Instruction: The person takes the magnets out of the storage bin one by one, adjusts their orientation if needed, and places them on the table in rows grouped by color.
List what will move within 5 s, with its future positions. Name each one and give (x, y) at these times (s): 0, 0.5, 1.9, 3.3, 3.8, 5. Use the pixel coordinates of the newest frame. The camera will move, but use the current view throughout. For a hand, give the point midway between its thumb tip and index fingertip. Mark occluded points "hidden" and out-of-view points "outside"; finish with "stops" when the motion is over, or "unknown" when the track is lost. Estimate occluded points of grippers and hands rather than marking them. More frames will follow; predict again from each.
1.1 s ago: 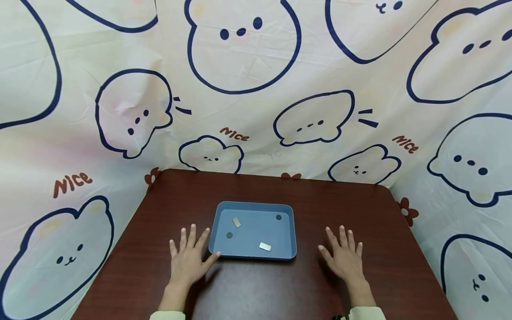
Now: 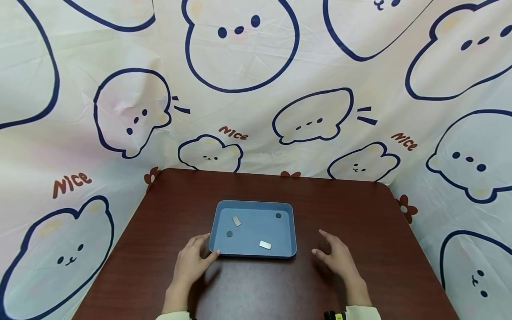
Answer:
right hand: (311, 240) (301, 240) (282, 233) (262, 239) (260, 245) (265, 247)

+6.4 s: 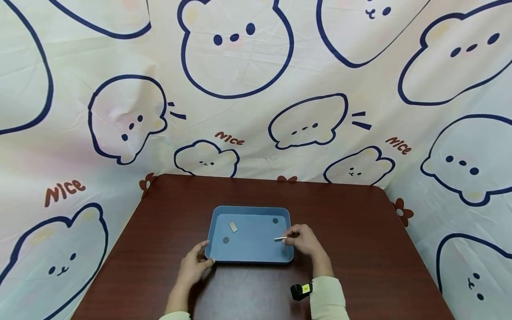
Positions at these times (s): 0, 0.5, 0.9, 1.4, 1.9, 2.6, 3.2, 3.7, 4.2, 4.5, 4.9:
silver rectangular magnet: (280, 238) (296, 236) (304, 234) stops
right hand: (278, 240) (293, 238) (301, 236) (302, 232) (302, 231) (302, 230) (302, 228) (287, 227) (267, 225) (254, 224) (243, 222)

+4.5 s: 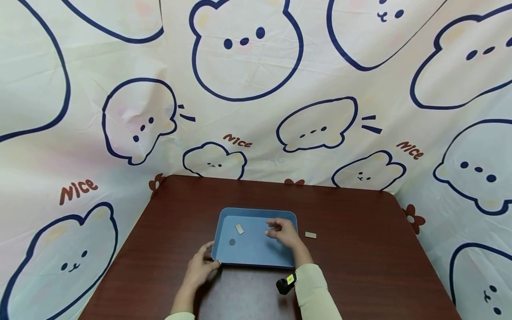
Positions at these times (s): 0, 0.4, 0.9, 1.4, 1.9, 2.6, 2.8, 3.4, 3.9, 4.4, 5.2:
silver rectangular magnet: (239, 228) (239, 228) (239, 228) (239, 228) (243, 228) (248, 227) (249, 229) (254, 231) (256, 235) (268, 239) (284, 238)
right hand: (261, 227) (250, 224) (240, 224) (236, 228) (240, 229) (246, 232) (248, 232) (252, 232) (254, 236) (267, 238) (283, 238)

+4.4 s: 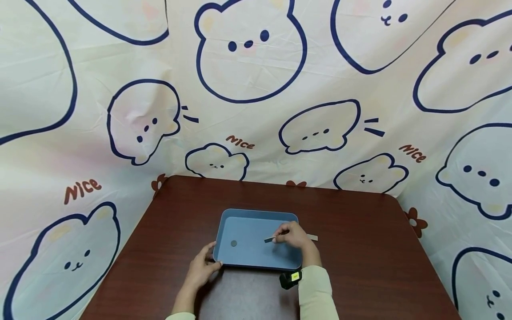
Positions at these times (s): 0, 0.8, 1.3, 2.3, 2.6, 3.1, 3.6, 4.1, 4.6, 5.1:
silver rectangular magnet: (270, 240) (286, 239) (298, 238) (321, 237) (330, 237) (333, 237) (335, 237) (340, 240) stops
right hand: (268, 239) (285, 240) (296, 240) (319, 238) (328, 239) (332, 239) (333, 239) (338, 241) stops

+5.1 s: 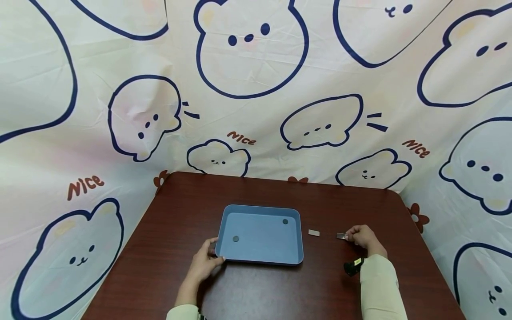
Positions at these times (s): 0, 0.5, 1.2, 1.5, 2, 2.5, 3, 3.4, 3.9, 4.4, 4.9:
round gray magnet: (286, 221) (286, 221) (286, 221) (286, 221) (286, 221) (286, 221) (286, 221) (283, 222) (280, 222) (272, 225) (272, 225)
right hand: (342, 238) (342, 235) (321, 232) (313, 228) (299, 221) (290, 220) (280, 216) (273, 217) (271, 219) (267, 224) (267, 226)

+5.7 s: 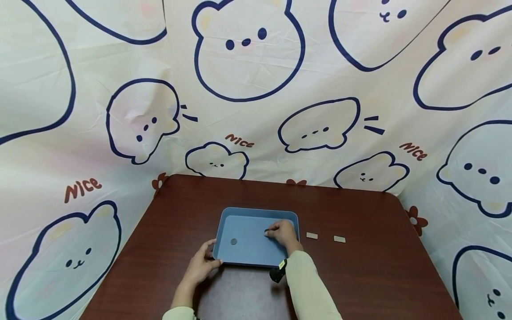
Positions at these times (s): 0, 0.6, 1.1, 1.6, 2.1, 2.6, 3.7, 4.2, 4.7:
round gray magnet: (267, 231) (270, 230) (277, 234) (287, 239) (304, 246) (311, 253) (312, 259) (311, 260) hidden
right hand: (262, 232) (265, 231) (271, 236) (282, 240) (298, 247) (305, 254) (308, 256) (304, 246) (286, 234)

